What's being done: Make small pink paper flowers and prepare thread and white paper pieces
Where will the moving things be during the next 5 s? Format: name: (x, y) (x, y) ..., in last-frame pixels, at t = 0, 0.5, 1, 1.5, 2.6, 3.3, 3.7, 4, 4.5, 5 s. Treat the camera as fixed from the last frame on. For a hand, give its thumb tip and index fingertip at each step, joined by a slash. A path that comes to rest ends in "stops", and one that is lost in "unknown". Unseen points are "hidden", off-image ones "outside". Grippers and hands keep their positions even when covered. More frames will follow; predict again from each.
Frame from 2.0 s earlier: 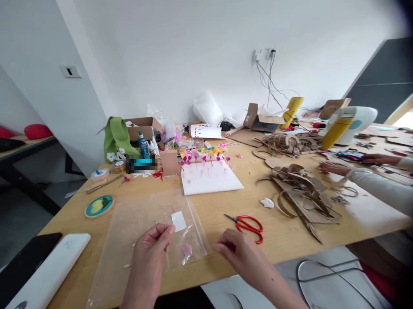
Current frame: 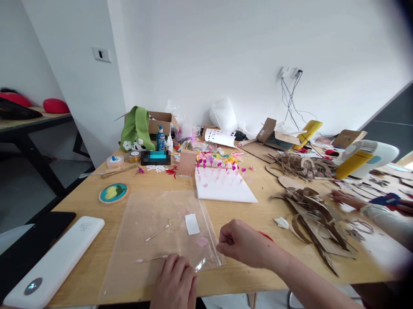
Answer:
red-handled scissors: (265, 236) (265, 236) (265, 236) (253, 237) outside outside outside outside outside (262, 274)
small pink paper flower: (202, 242) (196, 239) (189, 236) (189, 222) (210, 239) (216, 251) (220, 254) (222, 254) (222, 253) (213, 243)

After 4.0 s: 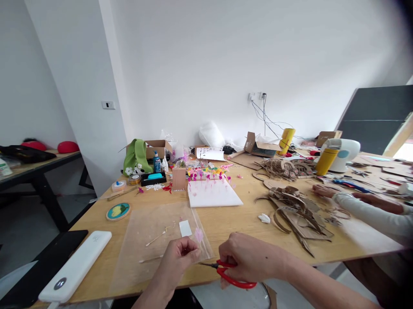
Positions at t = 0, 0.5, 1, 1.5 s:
red-handled scissors: (227, 271) (228, 273) (237, 254) (246, 241)
left hand: (206, 248)/(198, 257) (207, 250)/(199, 258) (202, 246)/(197, 253) (200, 243)/(197, 252)
right hand: (228, 271)/(230, 274) (229, 274)/(234, 276) (242, 254)/(239, 254) (212, 251)/(212, 256)

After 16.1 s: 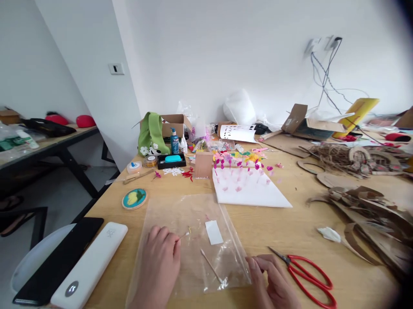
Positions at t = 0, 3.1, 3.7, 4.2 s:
wooden cotton swab: (184, 234) (211, 240) stops
left hand: (176, 239)/(178, 249) (158, 232)/(161, 230) (141, 253)/(135, 243) (136, 266)/(138, 246)

